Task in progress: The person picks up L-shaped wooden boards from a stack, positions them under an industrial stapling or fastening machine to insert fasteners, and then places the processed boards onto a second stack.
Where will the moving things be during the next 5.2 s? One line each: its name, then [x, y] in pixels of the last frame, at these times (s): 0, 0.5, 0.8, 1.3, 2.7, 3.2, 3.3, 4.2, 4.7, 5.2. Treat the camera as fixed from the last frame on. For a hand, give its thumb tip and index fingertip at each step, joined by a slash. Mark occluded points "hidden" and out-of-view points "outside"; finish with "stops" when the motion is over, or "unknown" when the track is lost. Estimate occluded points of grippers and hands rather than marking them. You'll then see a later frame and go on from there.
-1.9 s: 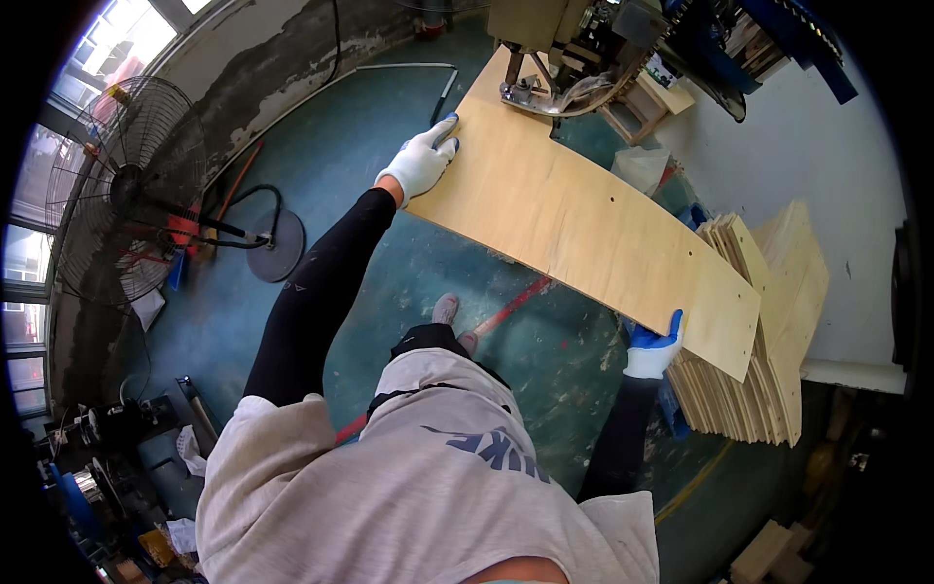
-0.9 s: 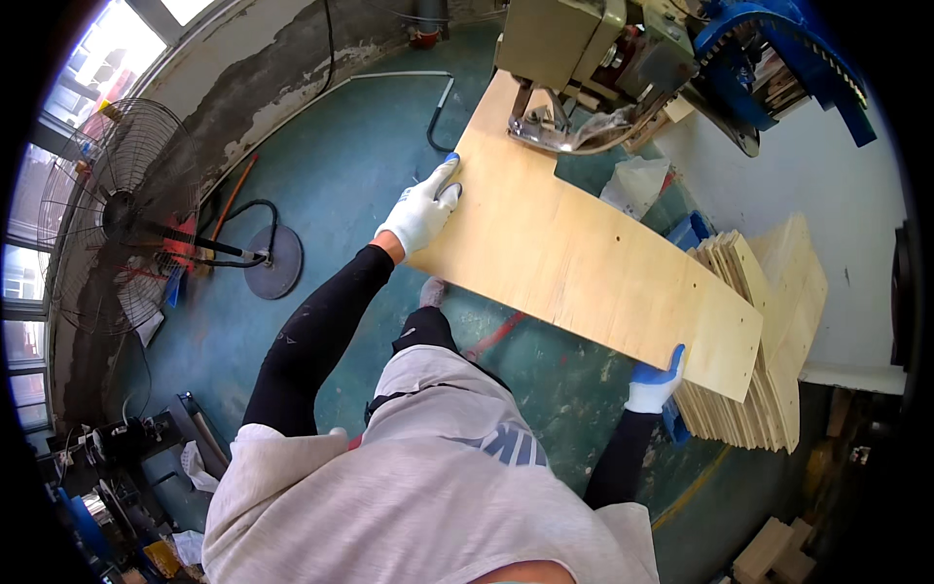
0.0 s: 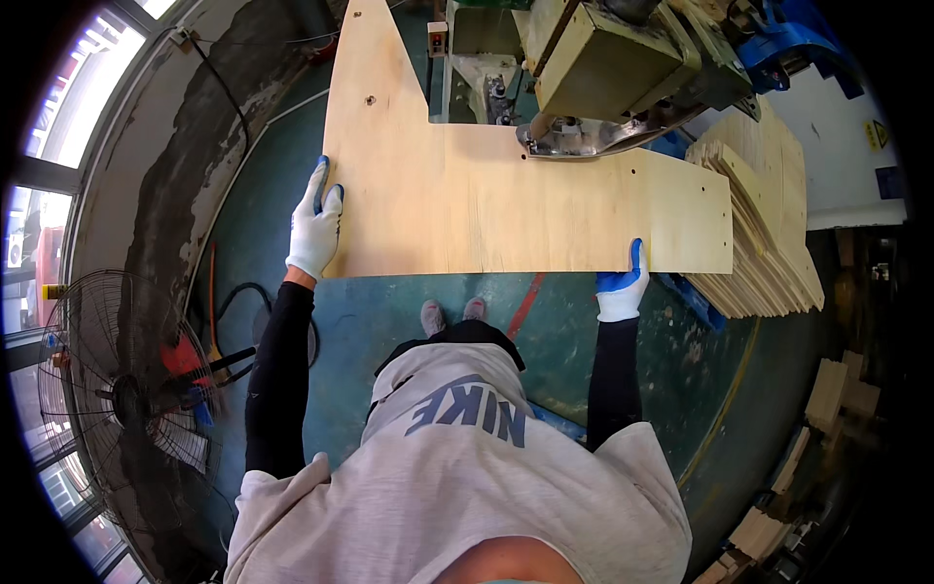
L-shaped plywood board: [496, 204] [498, 200] [498, 199] [428, 233] [393, 198] [393, 189] [391, 191] [291, 208] stops
left hand: [338, 190]/[326, 164] [351, 192]/[336, 158] [351, 187]/[334, 158] [264, 232]/[253, 203] [256, 200]/[246, 173] [252, 184]/[245, 158] [250, 183]/[242, 158] [175, 211]/[169, 195] [181, 204]/[175, 187] [175, 206]/[169, 193]
right hand: [640, 242]/[627, 225] [643, 237]/[631, 223] [642, 237]/[629, 223] [618, 275]/[602, 257] [591, 238]/[579, 225] [589, 244]/[577, 229] [592, 245]/[580, 231] [544, 240]/[538, 225] stops

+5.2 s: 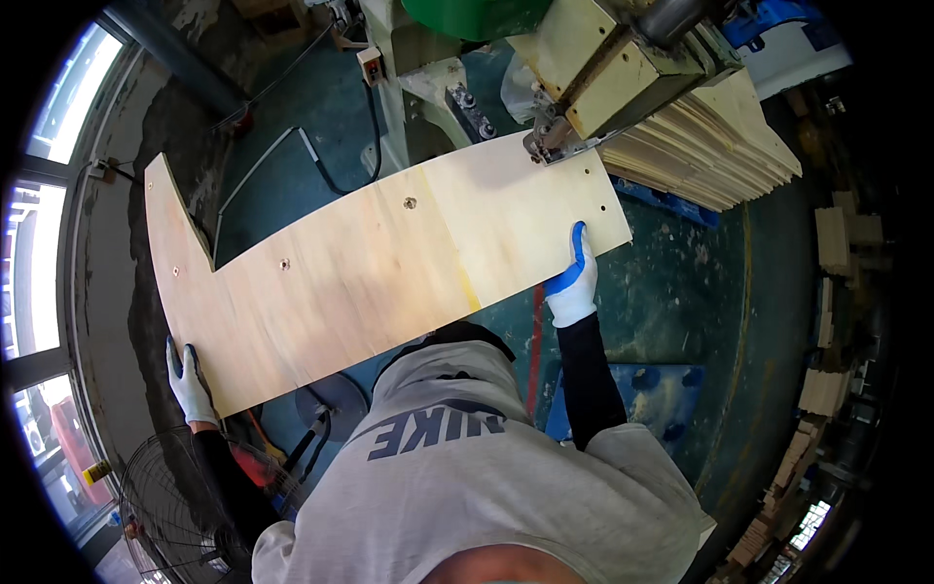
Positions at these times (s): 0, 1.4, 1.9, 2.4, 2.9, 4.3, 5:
L-shaped plywood board: [321, 299] [287, 315] [275, 298] [272, 296] [274, 293] [757, 288] [785, 120]
left hand: [186, 348]/[171, 337] [175, 373]/[178, 369] [177, 361]/[178, 358] [173, 353]/[176, 350] [168, 356]/[167, 353] [630, 307]/[617, 304] [725, 100]/[713, 84]
right hand: [579, 233]/[559, 218] [529, 228]/[514, 215] [501, 190]/[495, 183] [504, 186]/[496, 182] [499, 196]/[492, 193] [727, 301]/[731, 288] [758, 142]/[751, 130]

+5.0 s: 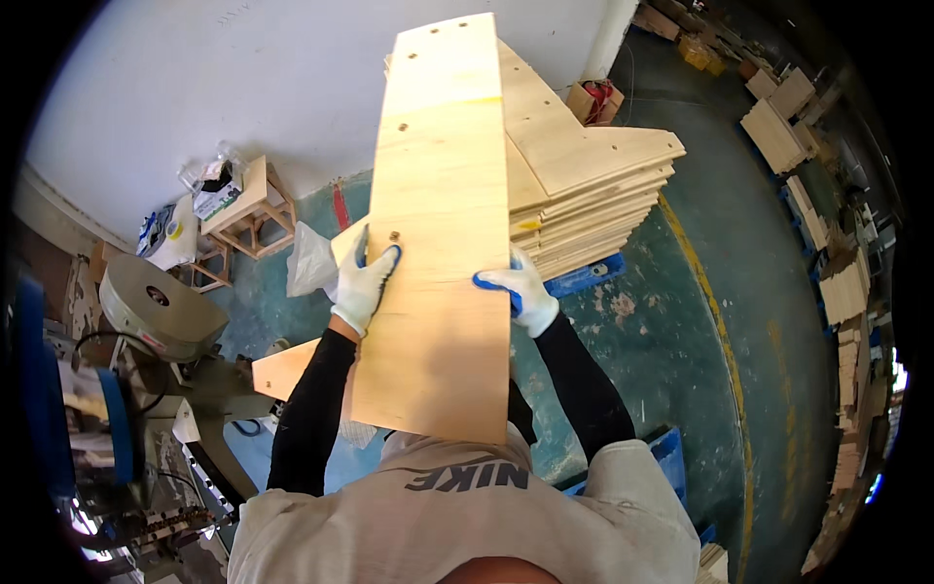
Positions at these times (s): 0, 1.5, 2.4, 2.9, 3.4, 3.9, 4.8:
L-shaped plywood board: [441, 248] [304, 391] stops
left hand: [395, 249]/[380, 226] [487, 150]/[463, 149] unknown
right hand: [483, 277]/[474, 250] [454, 194]/[440, 188] outside outside outside outside [425, 512]/[405, 486]

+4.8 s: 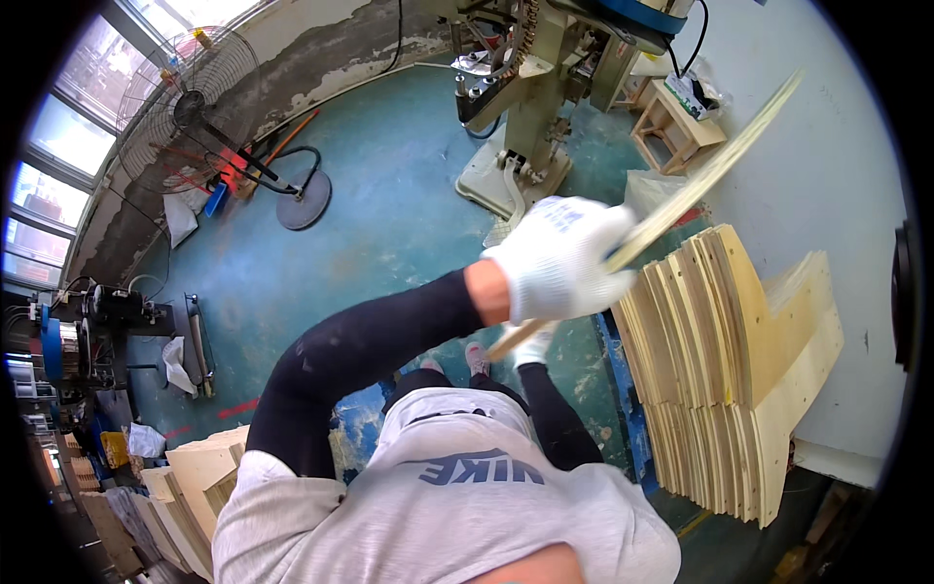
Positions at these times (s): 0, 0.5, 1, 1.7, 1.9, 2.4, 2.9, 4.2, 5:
L-shaped plywood board with yellow stripe: [642, 241] [626, 218] [446, 116] [442, 75] [444, 75] [435, 80] [437, 67] [481, 94] [508, 93]
left hand: [624, 279]/[606, 258] [491, 176]/[485, 156] [385, 136]/[396, 139] [408, 87]/[419, 76] [410, 85]/[421, 75] [412, 90]/[422, 80] [405, 83]/[416, 75] [420, 99]/[424, 117] [446, 81]/[450, 99]
right hand: [502, 310]/[533, 290] [685, 335]/[691, 334] [587, 314]/[595, 290] [580, 245]/[586, 235] [579, 245]/[586, 237] [571, 249]/[579, 242] [571, 246]/[577, 236] [598, 277]/[606, 267] [612, 271]/[618, 261]

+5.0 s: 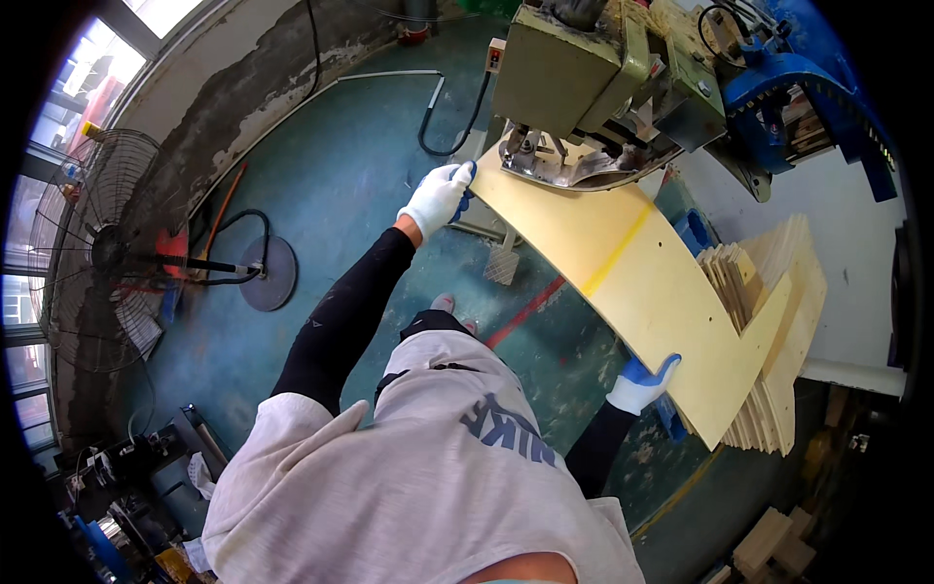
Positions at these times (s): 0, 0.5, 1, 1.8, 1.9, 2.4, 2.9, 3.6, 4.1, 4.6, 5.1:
L-shaped plywood board with yellow stripe: [649, 285] [638, 282] [635, 275] [492, 248] [491, 251] [501, 247] [507, 242] [461, 153] [459, 190] [417, 195] [424, 182]
left hand: [471, 165]/[476, 185] [472, 164]/[474, 183] [495, 154]/[492, 166] [321, 152]/[332, 158] [323, 149]/[333, 155] [340, 140]/[347, 147] [352, 133]/[356, 141] [353, 110]/[375, 116] [367, 169]/[392, 168] [309, 146]/[336, 140] [315, 131]/[344, 125]
right hand: [676, 357]/[673, 337] [668, 359]/[663, 336] [636, 305]/[634, 288] [559, 339]/[558, 315] [560, 338]/[557, 313] [568, 330]/[565, 311] [516, 249]/[514, 235] [470, 208]/[468, 196] [529, 274]/[524, 254] [601, 357]/[595, 341] [593, 343]/[596, 339]

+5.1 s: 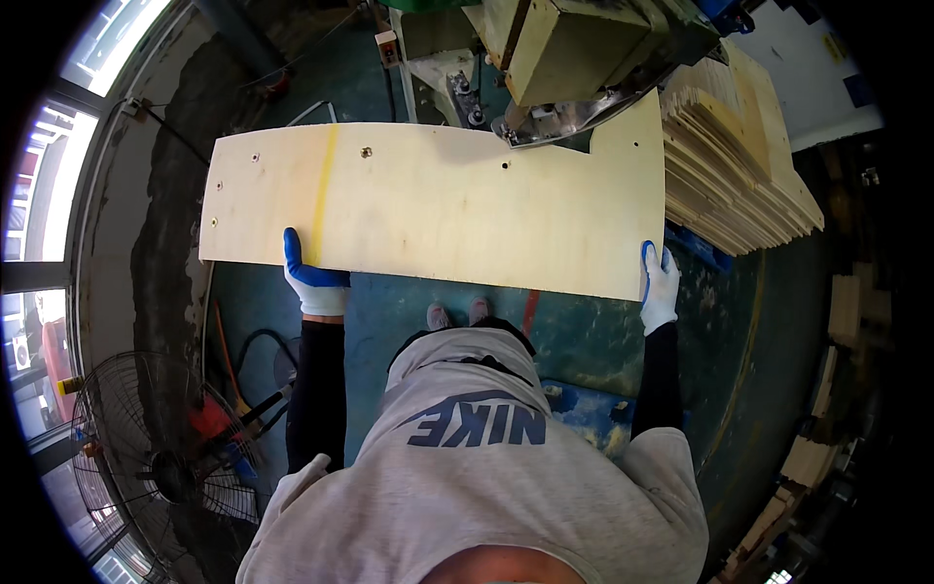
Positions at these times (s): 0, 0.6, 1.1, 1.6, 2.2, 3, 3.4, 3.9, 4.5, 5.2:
L-shaped plywood board with yellow stripe: [430, 207] [427, 198] [428, 187] [455, 189] [440, 199] [350, 215] [352, 218] [352, 215] [266, 280] [273, 275]
left hand: [287, 233]/[308, 207] [302, 233]/[324, 214] [299, 218]/[322, 197] [378, 226]/[384, 207] [427, 233]/[426, 221] [292, 232]/[295, 221] [305, 250]/[298, 238] [301, 227]/[297, 213] [209, 283]/[214, 270] [215, 277]/[220, 266]
right hand: [650, 245]/[647, 239] [651, 224]/[649, 219] [648, 216]/[645, 210] [645, 189]/[635, 182] [640, 223]/[633, 213] [515, 209]/[512, 207] [513, 215]/[510, 212] [515, 217]/[517, 208] [472, 214]/[468, 202] [464, 201]/[455, 202]

